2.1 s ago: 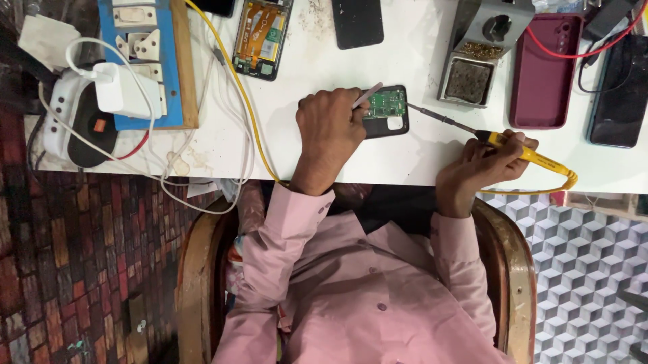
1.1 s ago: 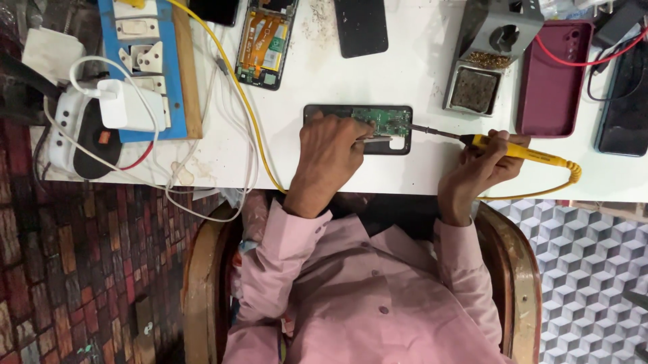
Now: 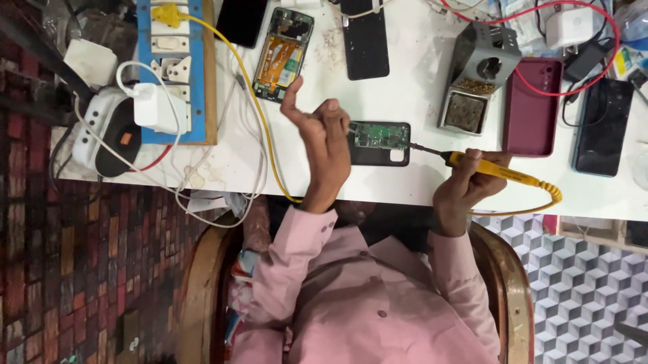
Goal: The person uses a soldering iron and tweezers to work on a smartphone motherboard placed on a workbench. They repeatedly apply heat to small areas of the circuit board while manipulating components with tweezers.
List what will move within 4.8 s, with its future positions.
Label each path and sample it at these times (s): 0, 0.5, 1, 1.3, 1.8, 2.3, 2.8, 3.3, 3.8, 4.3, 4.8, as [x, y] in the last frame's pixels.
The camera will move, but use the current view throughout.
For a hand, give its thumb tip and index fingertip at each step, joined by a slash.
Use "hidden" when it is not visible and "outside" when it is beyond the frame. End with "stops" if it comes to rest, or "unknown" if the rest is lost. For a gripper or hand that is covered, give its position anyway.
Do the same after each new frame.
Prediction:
yellow soldering iron: [470, 162] [471, 149] [463, 145] [450, 127] [420, 111] [409, 99] [376, 89] [378, 87] [387, 94] [397, 96] [424, 82]
left hand: [331, 103]/[306, 79] [363, 103]/[352, 80] [385, 97]/[398, 98] [466, 155]/[469, 109] [441, 120]/[425, 108] [424, 110]/[413, 100] [389, 95]/[384, 72] [390, 97]/[382, 76] [402, 100]/[391, 78] [413, 105]/[399, 89] [441, 89]/[427, 83]
right hand: [478, 152]/[473, 157] [473, 134]/[472, 147] [448, 130]/[454, 140] [413, 133]/[423, 117] [594, 164]/[583, 165] [575, 136]/[598, 144] [571, 137]/[624, 137] [573, 138]/[623, 132] [574, 138]/[620, 135] [572, 140]/[619, 137] [572, 167]/[576, 175]

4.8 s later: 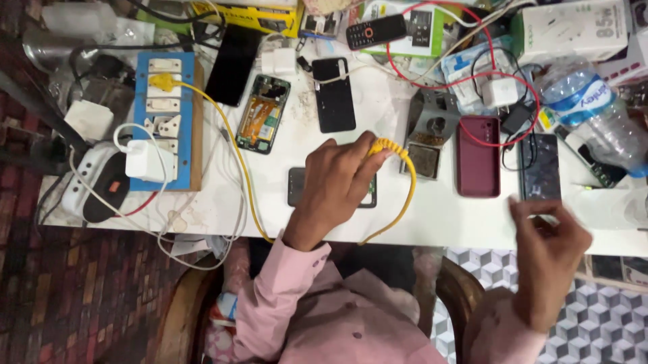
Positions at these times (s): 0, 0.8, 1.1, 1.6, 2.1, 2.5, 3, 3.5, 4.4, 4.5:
yellow soldering iron: [376, 148] [409, 173] [411, 185] [428, 190] [441, 191] [448, 194] [441, 194] [453, 205] [438, 192] [439, 194]
metal tweezers: hidden hidden hidden [305, 202] [315, 172] [307, 177] [323, 178] [329, 166] [328, 173] [331, 175]
green phone motherboard: [370, 187] [370, 187] [370, 187] [370, 187] [370, 187] [370, 187] [370, 187] [370, 187] [352, 177] [353, 179]
left hand: [388, 153]/[379, 147] [403, 187]/[404, 161] [408, 195]/[409, 172] [294, 154]/[316, 164] [300, 156]/[322, 164] [276, 140]/[300, 144] [305, 148]/[319, 147] [312, 149]/[320, 143] [311, 152]/[322, 150] [314, 155]/[325, 152]
right hand: [515, 213]/[520, 220] [392, 197]/[408, 183] [398, 203]/[400, 208] [419, 180]/[418, 183] [435, 184]/[428, 184] [448, 187]/[440, 188] [435, 185]/[425, 189] [460, 199]/[450, 201] [445, 186]/[438, 188] [447, 186]/[440, 189]

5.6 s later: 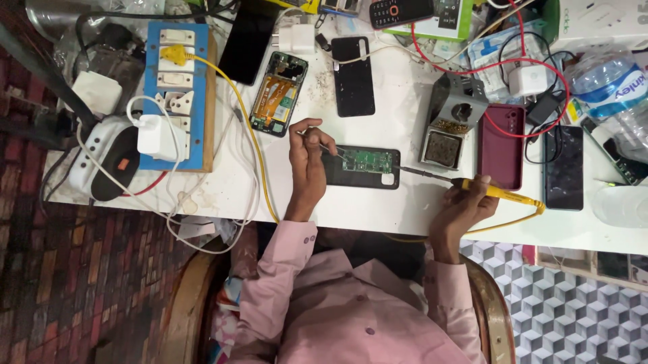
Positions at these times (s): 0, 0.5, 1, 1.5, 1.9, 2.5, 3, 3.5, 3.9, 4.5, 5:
yellow soldering iron: [469, 185] [467, 184] [476, 188] [472, 189] [469, 195] [464, 196] [460, 203] [462, 207] [467, 208] [462, 204] [461, 196]
left hand: [314, 134]/[321, 124] [322, 140]/[332, 134] [322, 143]/[331, 140] [319, 140]/[324, 142] [317, 138]/[323, 140] [318, 137]/[324, 140] [318, 137]/[324, 139] [318, 138]/[324, 140] [319, 139]/[323, 141] [320, 140]/[326, 141] [315, 138]/[321, 139]
right hand: [488, 178]/[476, 185] [478, 182]/[474, 179] [491, 182]/[488, 185] [487, 182]/[477, 186] [480, 189]/[479, 191] [469, 187]/[471, 189] [464, 194]/[467, 195] [466, 199]/[470, 201] [468, 198]/[470, 202] [465, 194]/[468, 200] [463, 188]/[465, 191]

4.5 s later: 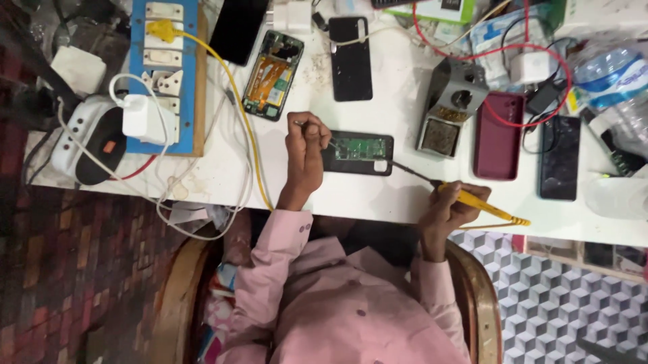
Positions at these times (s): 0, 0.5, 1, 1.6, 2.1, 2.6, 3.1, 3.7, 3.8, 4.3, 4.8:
yellow soldering iron: [456, 193] [455, 185] [462, 183] [462, 179] [459, 178] [456, 181] [462, 178] [459, 177] stops
left hand: [314, 125]/[319, 126] [308, 123]/[314, 125] [306, 120]/[314, 121] [308, 119]/[315, 121] [304, 116]/[312, 118] stops
right hand: [459, 183]/[462, 188] [458, 177]/[459, 180] [475, 172]/[472, 177] [474, 170]/[465, 181] [468, 170]/[460, 179] [464, 171]/[456, 179] [468, 171]/[461, 178] [469, 170]/[462, 175] [467, 169]/[460, 174] [473, 170]/[463, 177] [472, 167]/[459, 174]

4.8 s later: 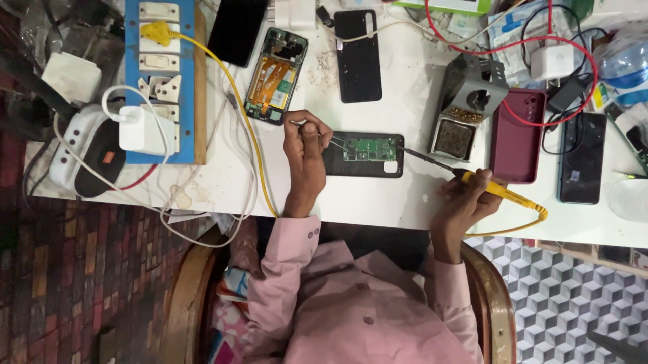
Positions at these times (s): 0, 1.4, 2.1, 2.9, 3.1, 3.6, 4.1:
left hand: [308, 123]/[316, 123] [308, 123]/[316, 122] [311, 123]/[317, 118] [295, 121]/[305, 121] [285, 119]/[297, 120] [282, 126]/[294, 125] [301, 116]/[314, 119]

